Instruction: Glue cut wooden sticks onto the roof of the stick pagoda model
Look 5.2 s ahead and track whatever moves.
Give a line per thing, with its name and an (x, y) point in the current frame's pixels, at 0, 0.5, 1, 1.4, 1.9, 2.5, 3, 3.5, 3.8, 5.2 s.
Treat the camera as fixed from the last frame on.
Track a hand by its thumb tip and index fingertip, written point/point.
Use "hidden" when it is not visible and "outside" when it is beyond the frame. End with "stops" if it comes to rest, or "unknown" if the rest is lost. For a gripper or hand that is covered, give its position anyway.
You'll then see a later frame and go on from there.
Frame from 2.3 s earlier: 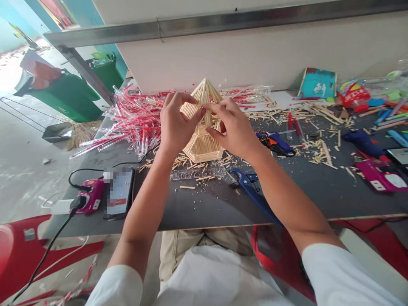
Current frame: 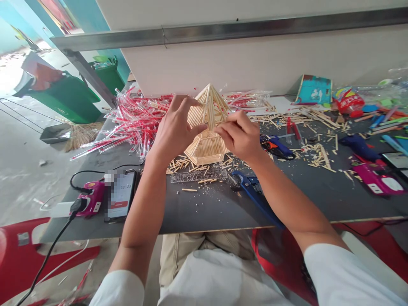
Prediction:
left hand: (208, 129)/(204, 107) (209, 131)/(203, 108) (205, 128)/(203, 108) (204, 127)/(204, 104) (203, 127)/(204, 107) (203, 127)/(203, 107) (206, 127)/(203, 108) (206, 127)/(204, 108) (205, 128)/(203, 109) (189, 122)/(185, 110)
right hand: (216, 131)/(216, 129) (214, 132)/(218, 138) (215, 134)/(217, 121) (206, 134)/(207, 109) (209, 131)/(206, 109) (209, 127)/(210, 99) (212, 122)/(213, 101) (210, 125)/(208, 106) (213, 122)/(213, 98) (237, 112)/(239, 113)

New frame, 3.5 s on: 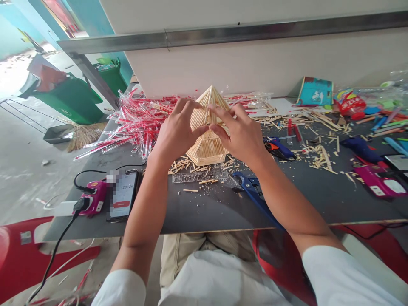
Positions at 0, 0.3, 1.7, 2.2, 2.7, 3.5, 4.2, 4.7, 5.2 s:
short wooden stick: hidden hidden hidden hidden hidden hidden (256, 158) (211, 134) (212, 124)
left hand: (208, 129)/(206, 110) (206, 129)/(205, 111) (191, 123)/(187, 112) (182, 126)/(172, 119) (177, 132)/(173, 122) (178, 134)/(173, 128) (180, 136)/(178, 130) (208, 141)/(204, 145) (206, 137)/(201, 146)
right hand: (212, 126)/(210, 108) (215, 124)/(215, 100) (238, 114)/(240, 115) (280, 103)/(273, 106) (265, 132)/(256, 134) (255, 156)/(253, 158) (257, 159)/(255, 158) (212, 133)/(213, 132) (218, 118)/(219, 116)

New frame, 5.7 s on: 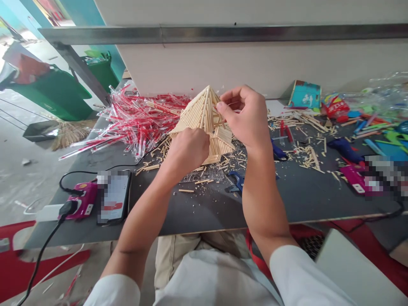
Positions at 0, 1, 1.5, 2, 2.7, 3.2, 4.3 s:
short wooden stick: (212, 118) (210, 125) (210, 126) (209, 125) (209, 123) (210, 123) (210, 127)
right hand: (216, 101)/(219, 100) (205, 116)/(216, 113) (203, 115)/(215, 113) (202, 114)/(215, 112) (204, 110)/(218, 113) (207, 112)/(215, 112) (204, 116)/(210, 108)

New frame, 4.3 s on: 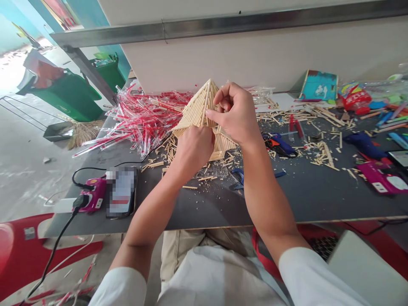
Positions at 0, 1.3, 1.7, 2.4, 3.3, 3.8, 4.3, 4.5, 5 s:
short wooden stick: (212, 122) (211, 123) (211, 124) (211, 124) (218, 167) (220, 169) stops
left hand: (208, 135)/(207, 142) (212, 130)/(214, 135) (211, 130)/(215, 136) (211, 130)/(214, 136) (213, 174)/(214, 175) (216, 175)/(213, 176) (216, 173)/(214, 175) stops
right hand: (206, 111)/(212, 103) (207, 112)/(214, 105) (206, 110)/(211, 103) (208, 110)/(210, 104) (227, 161)/(223, 160) (222, 170)/(224, 177) (224, 170)/(226, 177) stops

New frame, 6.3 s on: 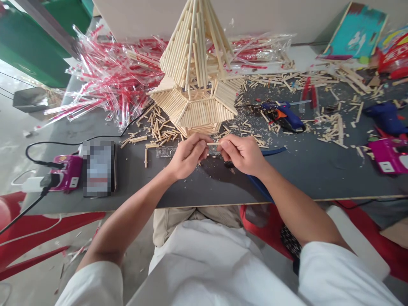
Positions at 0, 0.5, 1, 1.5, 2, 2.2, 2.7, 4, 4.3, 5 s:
short wooden stick: (213, 144) (217, 141) (215, 143) (215, 144) (215, 144) (216, 145) (217, 148) (211, 148) (212, 154) (210, 160)
left hand: (205, 142)/(211, 145) (211, 145)/(210, 145) (212, 146)/(209, 149) (208, 148)/(205, 148) (206, 143)/(208, 152) (207, 146)/(208, 155) (208, 149)/(211, 158) (214, 146)/(214, 146) (217, 150)/(210, 149) (219, 153)/(212, 156)
right hand: (222, 144)/(219, 152) (229, 140)/(223, 150) (226, 142)/(221, 151) (224, 144)/(220, 152) (226, 144)/(221, 152) (225, 144)/(221, 153) (225, 147)/(220, 154) (213, 158)/(217, 158) (214, 155)/(217, 151) (217, 156)/(216, 157)

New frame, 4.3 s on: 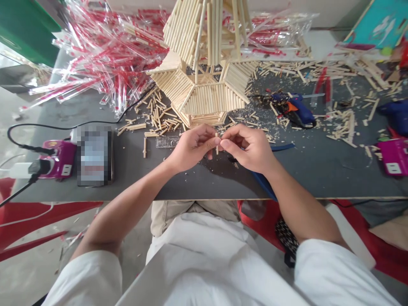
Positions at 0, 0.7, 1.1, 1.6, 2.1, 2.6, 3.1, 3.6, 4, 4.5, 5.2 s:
blue cutting pliers: (261, 173) (261, 173) (261, 173) (261, 173) (261, 173) (261, 173) (256, 164) (261, 164) (245, 159) (236, 160) (232, 158)
short wooden stick: (217, 146) (215, 152) (214, 152) (212, 154) (220, 140) (224, 138) (223, 135) (221, 136) (223, 137) (219, 137) (217, 136)
left hand: (224, 142)/(216, 140) (225, 145)/(217, 148) (228, 146)/(219, 150) (227, 151)/(216, 155) (223, 142)/(220, 147) (220, 143)/(221, 143) (216, 141)/(217, 143) (215, 141)/(217, 141) (218, 142)/(219, 142) (214, 140)/(216, 140) (212, 141)/(214, 141)
right hand: (220, 147)/(224, 143) (223, 148)/(221, 150) (224, 147)/(221, 149) (221, 151)/(220, 155) (227, 143)/(224, 132) (230, 140)/(229, 136) (259, 179)/(267, 143) (270, 175)/(272, 154) (243, 172)/(241, 173) (234, 173)/(236, 177) (230, 171)/(231, 173)

